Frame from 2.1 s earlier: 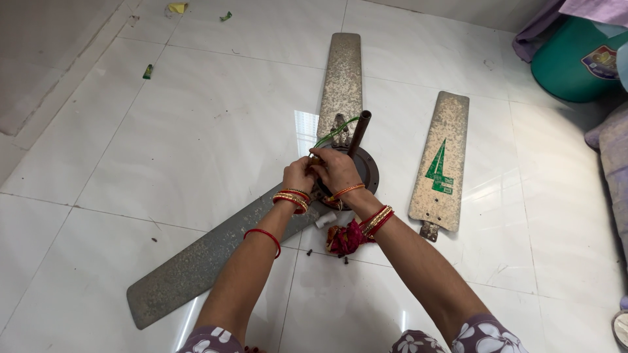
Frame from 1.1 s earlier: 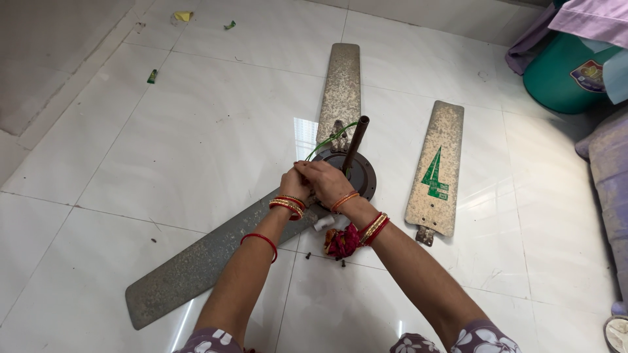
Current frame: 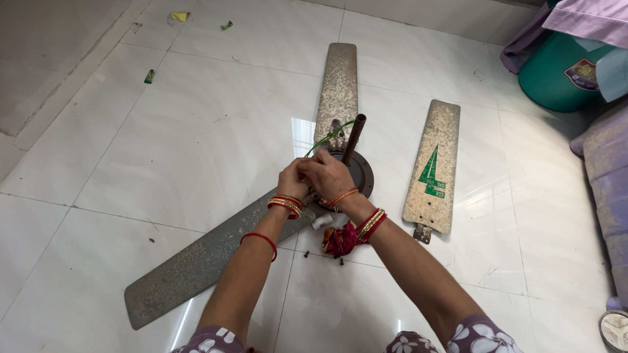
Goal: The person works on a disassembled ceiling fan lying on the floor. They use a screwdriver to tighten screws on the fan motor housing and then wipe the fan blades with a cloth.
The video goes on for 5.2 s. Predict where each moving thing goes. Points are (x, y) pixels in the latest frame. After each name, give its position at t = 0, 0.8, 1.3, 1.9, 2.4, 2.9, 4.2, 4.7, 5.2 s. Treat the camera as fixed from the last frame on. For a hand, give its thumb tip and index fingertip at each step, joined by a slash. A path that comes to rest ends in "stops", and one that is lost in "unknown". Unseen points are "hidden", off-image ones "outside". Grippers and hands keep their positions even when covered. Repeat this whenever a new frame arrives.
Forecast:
left hand: (308, 179)/(312, 161) (308, 181)/(309, 166) (310, 177)/(310, 170) (312, 178)/(311, 167) (308, 179)/(308, 170) (311, 177)/(313, 169) (296, 185)/(296, 180) stops
right hand: (308, 175)/(302, 167) (305, 168)/(304, 163) (307, 169)/(300, 157) (309, 173)/(299, 157) (303, 172)/(299, 165) (313, 172)/(300, 141) (318, 189)/(309, 187) (316, 190)/(307, 187) (312, 219)/(307, 216)

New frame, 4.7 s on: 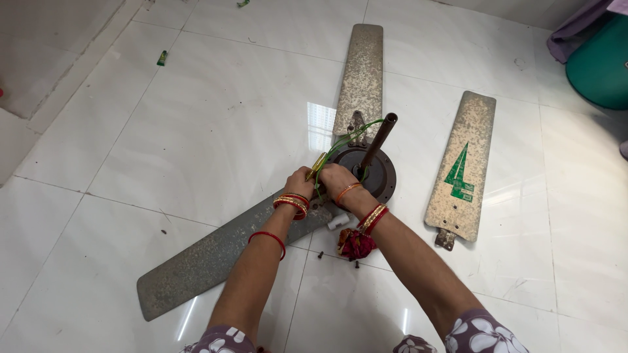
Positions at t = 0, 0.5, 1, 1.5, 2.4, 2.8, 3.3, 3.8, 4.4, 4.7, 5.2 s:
yellow-handled screwdriver: (316, 167) (312, 165) (298, 166) (282, 62) (471, 146) (457, 189) (430, 187) (386, 170) (370, 165) (368, 167) (382, 182)
gray fan blade with green logo: (225, 251) (225, 251) (214, 254) (242, 134) (521, 108) (488, 157) (474, 160) stops
dark fan motor housing with rod: (363, 174) (363, 174) (363, 174) (363, 174) (363, 174) (363, 174) (363, 174) (359, 173) (355, 169) (352, 171) (348, 172)
speckled beige fan blade: (361, 81) (361, 81) (361, 81) (361, 81) (361, 81) (361, 81) (361, 81) (361, 81) (471, 182) (477, 189) (462, 269)
left hand: (311, 179)/(312, 172) (308, 178)/(309, 173) (294, 178)/(292, 176) (285, 78)/(281, 80) (461, 156)/(463, 158) (440, 198)/(448, 199) (416, 195)/(421, 196) (376, 182)/(377, 180) (361, 175)/(364, 176) (360, 177)/(362, 177) (372, 191)/(376, 180)
right hand: (330, 186)/(321, 182) (325, 215)/(320, 212) (317, 214)/(327, 203) (312, 157)/(315, 145) (508, 174)/(514, 160) (477, 215)/(481, 204) (443, 194)/(442, 186) (386, 181)/(390, 175) (354, 216)/(362, 207) (371, 194)/(369, 194) (355, 215)/(354, 206)

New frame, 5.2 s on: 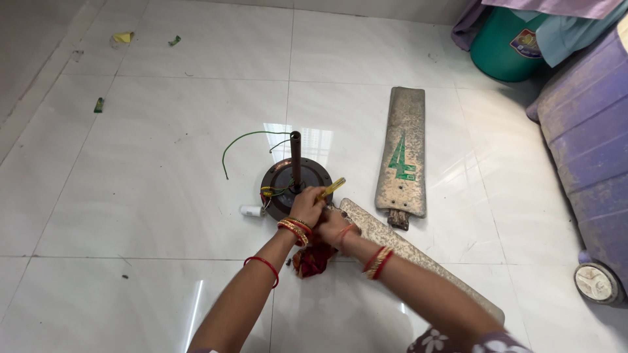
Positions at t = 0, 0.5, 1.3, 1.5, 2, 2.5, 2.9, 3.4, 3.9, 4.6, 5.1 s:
yellow-handled screwdriver: (331, 189) (334, 193) (328, 194) (329, 195) (324, 198) (322, 197) (323, 202) (323, 204) (321, 201) (311, 198) (311, 196)
speckled beige fan blade: (412, 258) (371, 280) stops
left hand: (323, 200)/(325, 188) (312, 210)/(319, 199) (316, 216)/(321, 207) (316, 216)/(321, 207) (317, 215)/(319, 207) (318, 215)/(317, 209) (319, 213)/(319, 207) (321, 212)/(321, 204) (316, 208)/(316, 184) (313, 208)/(311, 200) (315, 206)/(312, 201)
right hand: (312, 227)/(310, 218) (331, 193)/(334, 187) (325, 199)/(329, 193) (324, 201)/(328, 195) (325, 203)/(319, 188) (317, 205)/(310, 179) (323, 197)/(308, 190) (324, 207)/(320, 194) (320, 202)/(334, 195) (321, 212)/(327, 214) (321, 209)/(328, 211)

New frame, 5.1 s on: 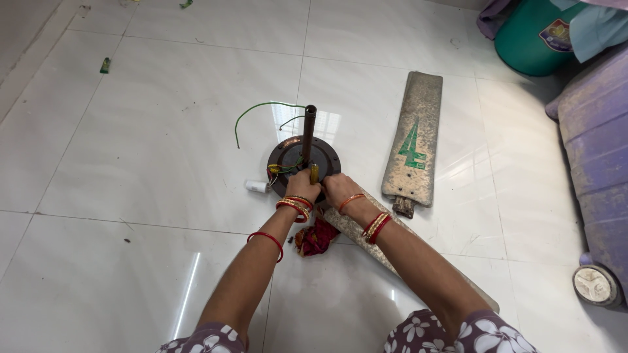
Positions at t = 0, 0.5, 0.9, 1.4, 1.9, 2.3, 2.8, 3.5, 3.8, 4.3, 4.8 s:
yellow-handled screwdriver: (314, 175) (314, 175) (312, 174) (312, 174) (312, 175) (328, 166) (336, 164) (343, 163) (343, 163) (341, 168) (340, 171)
left hand: (318, 185)/(314, 179) (316, 185)/(312, 182) (316, 185)/(311, 182) (316, 185)/(312, 183) (315, 186)/(310, 183) (326, 178)/(327, 172) (329, 177)/(330, 165) (320, 189)/(328, 175) (321, 189)/(329, 175) (333, 165)/(344, 149) (339, 171)/(345, 166)
right hand: (324, 188)/(331, 191) (327, 192)/(326, 190) (326, 192)/(326, 191) (329, 191)/(323, 187) (328, 190)/(324, 188) (329, 172)/(329, 161) (332, 169)/(335, 161) (335, 164)/(347, 162) (336, 164)/(347, 161) (339, 173)/(346, 169) (336, 180)/(338, 169)

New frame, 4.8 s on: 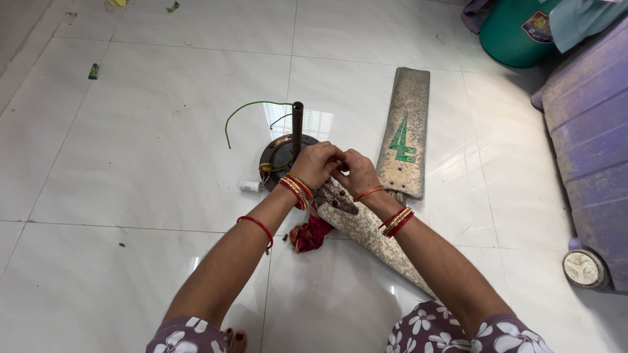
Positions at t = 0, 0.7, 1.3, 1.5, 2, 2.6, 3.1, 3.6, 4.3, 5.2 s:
left hand: (335, 161)/(340, 156) (332, 159)/(334, 148) (333, 158)/(332, 153) (333, 156)/(333, 150) (334, 159)/(333, 150) (332, 159)/(334, 150) (331, 160)/(333, 150) (330, 161)/(330, 151) (331, 160)/(327, 154) (328, 161)/(325, 152)
right hand: (332, 171)/(334, 160) (331, 170)/(330, 157) (333, 166)/(332, 158) (332, 167)/(331, 151) (333, 163)/(334, 141) (336, 167)/(329, 141) (334, 167)/(330, 136) (334, 164)/(328, 143) (338, 165)/(329, 138) (331, 166)/(331, 137)

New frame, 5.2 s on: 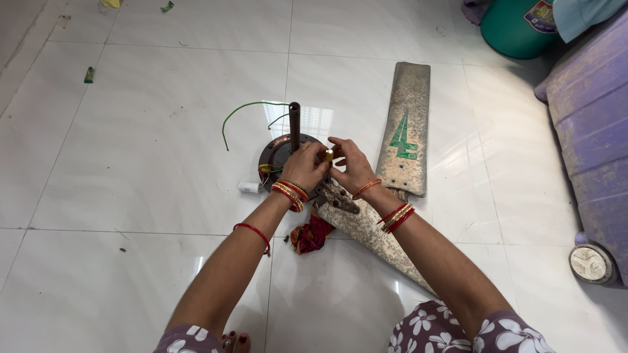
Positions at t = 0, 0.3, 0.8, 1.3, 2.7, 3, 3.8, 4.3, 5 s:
yellow-handled screwdriver: (329, 157) (326, 157) (325, 160) (332, 158) (331, 168) (324, 156) (340, 145) (293, 211) (296, 229)
left hand: (327, 162)/(324, 153) (326, 162)/(323, 154) (329, 166)/(328, 156) (333, 160)/(329, 155) (328, 161)/(327, 156) (328, 173)/(329, 167) (330, 174)/(329, 168) (287, 219)/(289, 214) (298, 209)/(304, 203)
right hand: (331, 167)/(329, 138) (333, 167)/(331, 139) (330, 172)/(330, 154) (331, 169)/(329, 155) (331, 168)/(327, 158) (337, 177)/(334, 168) (338, 157)/(345, 150) (301, 223)/(301, 211) (321, 247)/(309, 233)

